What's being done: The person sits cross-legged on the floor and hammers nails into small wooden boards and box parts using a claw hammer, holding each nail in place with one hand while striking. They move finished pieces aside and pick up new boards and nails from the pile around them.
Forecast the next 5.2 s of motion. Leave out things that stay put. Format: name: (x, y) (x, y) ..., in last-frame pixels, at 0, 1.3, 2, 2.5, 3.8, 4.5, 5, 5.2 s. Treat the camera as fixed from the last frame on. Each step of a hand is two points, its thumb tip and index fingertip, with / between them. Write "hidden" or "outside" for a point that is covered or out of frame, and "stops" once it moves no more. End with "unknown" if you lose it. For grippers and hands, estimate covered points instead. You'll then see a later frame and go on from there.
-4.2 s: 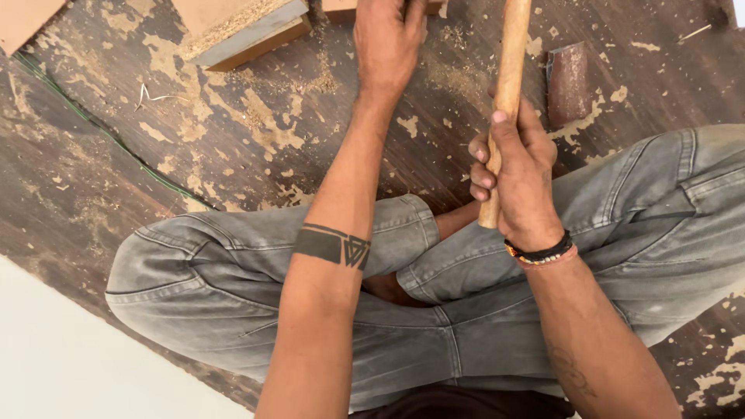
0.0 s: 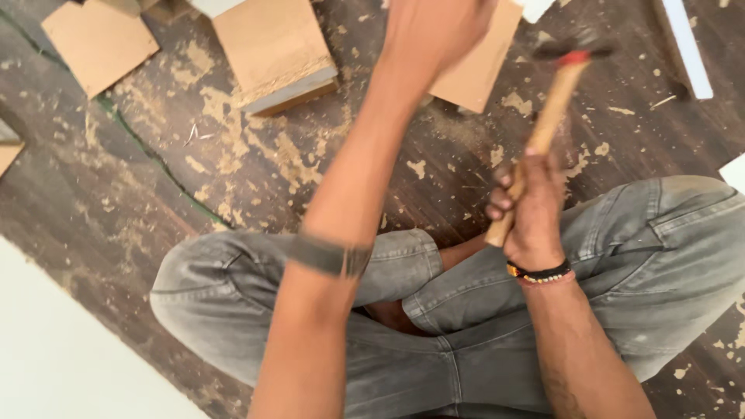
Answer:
wooden-handled hammer with red band: (549, 122) (467, 171) (475, 161) (482, 161) (483, 151) (494, 147) (537, 176) (462, 156)
small wooden box with tan square panel: (480, 58) (428, 36) (404, 41) (403, 54) (365, 80) (437, 86) (383, 80) (361, 78)
left hand: (458, 25)/(457, 18) (431, 75)/(429, 60) (432, 71)/(431, 60) (433, 84)/(432, 73) stops
right hand: (529, 149)/(525, 146) (466, 186)/(452, 176) (477, 178)/(458, 167) (485, 176)/(465, 165) (472, 199)/(490, 169) (481, 196)/(497, 162) (489, 217)/(519, 178) (463, 203)/(480, 173)

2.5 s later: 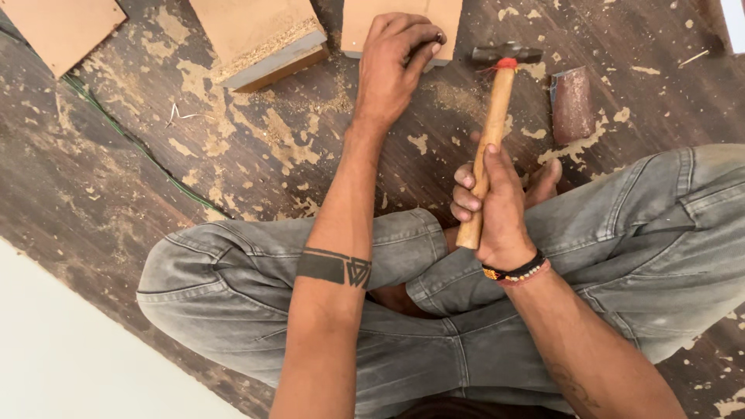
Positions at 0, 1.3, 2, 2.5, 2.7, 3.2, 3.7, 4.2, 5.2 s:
wooden-handled hammer with red band: (492, 130) (495, 119) (508, 113) (560, 146) (471, 126) (508, 111) (572, 111) (524, 92) (514, 90)
small wooden box with tan square panel: (402, 9) (360, 42) (441, 46) (380, 42) (355, 40) (395, 23) (398, 30) (396, 17) outside
right hand: (496, 147)/(473, 135) (483, 174)/(502, 140) (493, 170)/(510, 131) (504, 193)/(537, 148) (473, 178)/(491, 145) (497, 159)/(501, 138) (508, 170)/(537, 132) (505, 152)/(516, 117) (496, 137)/(492, 131)

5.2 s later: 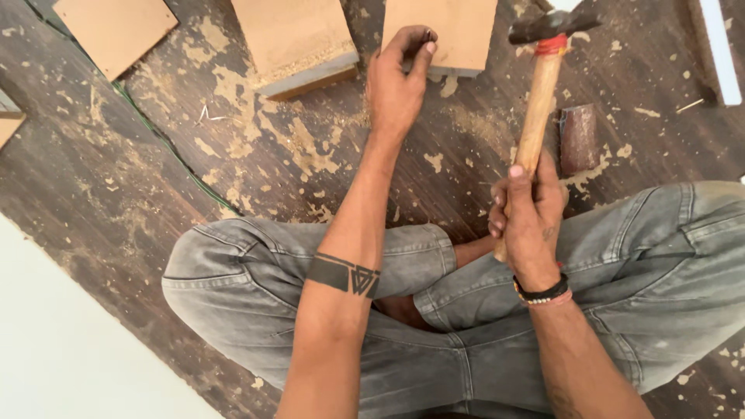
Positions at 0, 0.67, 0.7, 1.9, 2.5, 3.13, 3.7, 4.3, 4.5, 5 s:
wooden-handled hammer with red band: (536, 122) (519, 130) (521, 130) (509, 132) (498, 121) (482, 128) (482, 122) stops
small wooden box with tan square panel: (440, 21) (464, 10) (464, 10) (443, 0) stops
left hand: (431, 44)/(429, 33) (428, 51)/(425, 37) (430, 54)/(429, 40) (439, 61)/(441, 49) (440, 60)/(441, 45) stops
right hand: (517, 163)/(511, 158) (504, 166)/(503, 148) (506, 164)/(504, 147) (498, 167)/(493, 155) (486, 167)/(508, 133) (479, 172)/(502, 131) stops

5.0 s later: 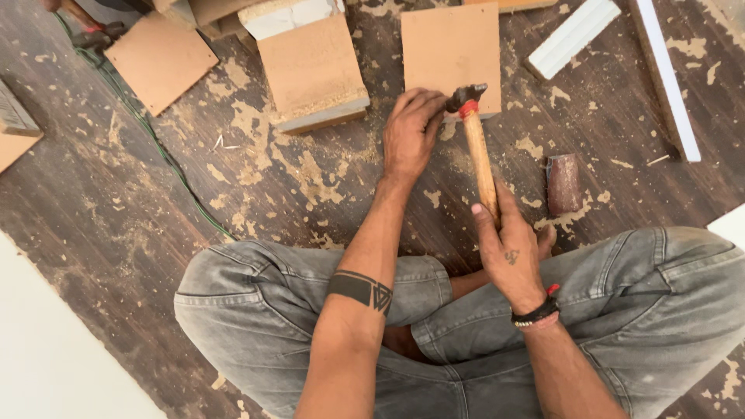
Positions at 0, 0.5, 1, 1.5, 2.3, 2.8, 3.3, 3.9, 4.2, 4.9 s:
wooden-handled hammer with red band: (481, 165) (482, 167) (482, 167) (490, 164) (550, 164) (541, 158) (516, 160) (512, 162) (512, 162) (483, 165)
small wooden box with tan square panel: (451, 59) (451, 60) (451, 58) (454, 67) (455, 74) (455, 78) (464, 86) (466, 93) (466, 95) (479, 92)
left hand: (443, 112)/(445, 95) (444, 112)/(446, 96) (445, 112)/(447, 97) (446, 110)/(448, 96) (447, 112)/(449, 100) (444, 106)/(445, 96) (429, 104)/(431, 90) (438, 114)/(441, 104) stops
right hand: (479, 210)/(499, 178) (480, 211)/(500, 174) (480, 209)/(498, 178) (489, 209)/(505, 183) (513, 214)/(533, 182) (516, 202)/(523, 177) (499, 201)/(503, 181) (497, 200)/(500, 183) (496, 202)/(501, 183) (485, 211)/(504, 178)

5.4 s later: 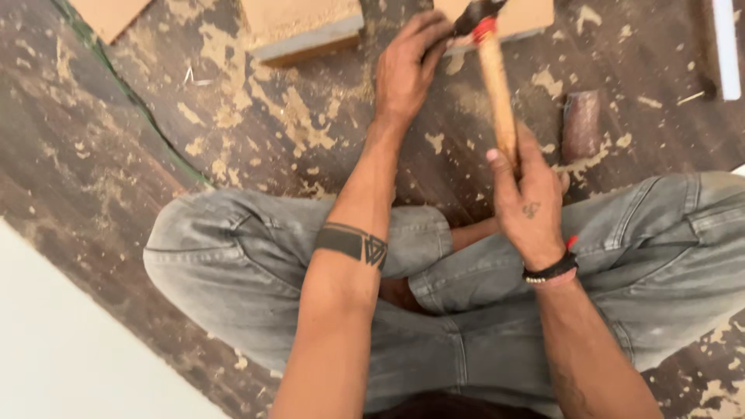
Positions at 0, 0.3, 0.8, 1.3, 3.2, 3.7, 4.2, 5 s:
wooden-handled hammer with red band: (499, 99) (597, 106) (535, 92) (545, 98) (533, 112) (527, 114) (523, 116) (526, 128)
small wooden box with tan square panel: (495, 12) (494, 18) (490, 15) (490, 1) hidden hidden outside outside
right hand: (494, 152)/(516, 119) (532, 163)/(553, 126) (514, 140)/(513, 125) (526, 135)/(518, 118) (524, 130)/(507, 122) (518, 131)/(503, 124) (515, 133)/(500, 125) (521, 135)/(504, 129)

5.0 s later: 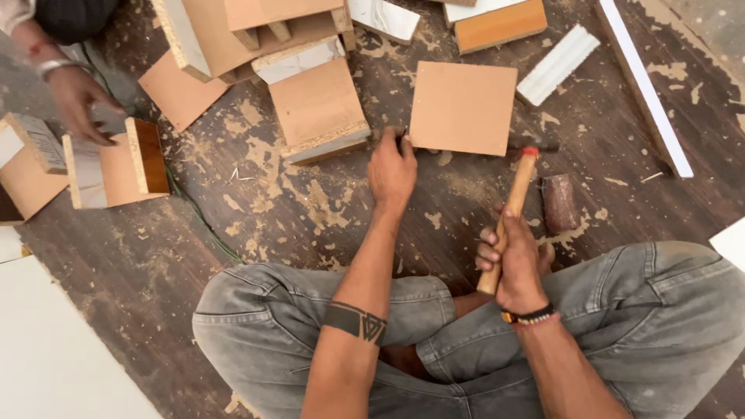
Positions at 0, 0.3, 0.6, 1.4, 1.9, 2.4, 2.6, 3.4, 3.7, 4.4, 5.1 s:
wooden-handled hammer with red band: (513, 207) (509, 191) (530, 193) (486, 184) (486, 177) (485, 185) (501, 182) (474, 178) (506, 177) (511, 186) (483, 189)
small wooden box with tan square panel: (462, 108) (447, 99) (467, 96) (469, 114) (476, 126) (482, 125) (480, 127) (486, 131) (485, 132) (485, 149) (489, 151)
left hand: (405, 136)/(400, 132) (398, 137)/(394, 133) (418, 134)/(413, 126) (427, 136)/(428, 126) (429, 137)/(430, 126) (431, 134)/(431, 123) (431, 131)/(429, 122) (432, 137)/(430, 128) (439, 142)/(440, 133) (446, 138)/(440, 131) (447, 141)/(444, 136)
right hand: (510, 213)/(495, 208) (507, 199)/(492, 195) (518, 206)/(507, 199) (476, 217)/(477, 202) (480, 223)/(500, 189) (483, 220)/(487, 199) (491, 217)/(493, 199) (477, 217)/(494, 189) (497, 214)/(496, 194) (501, 211)/(495, 196) (487, 230)/(504, 200)

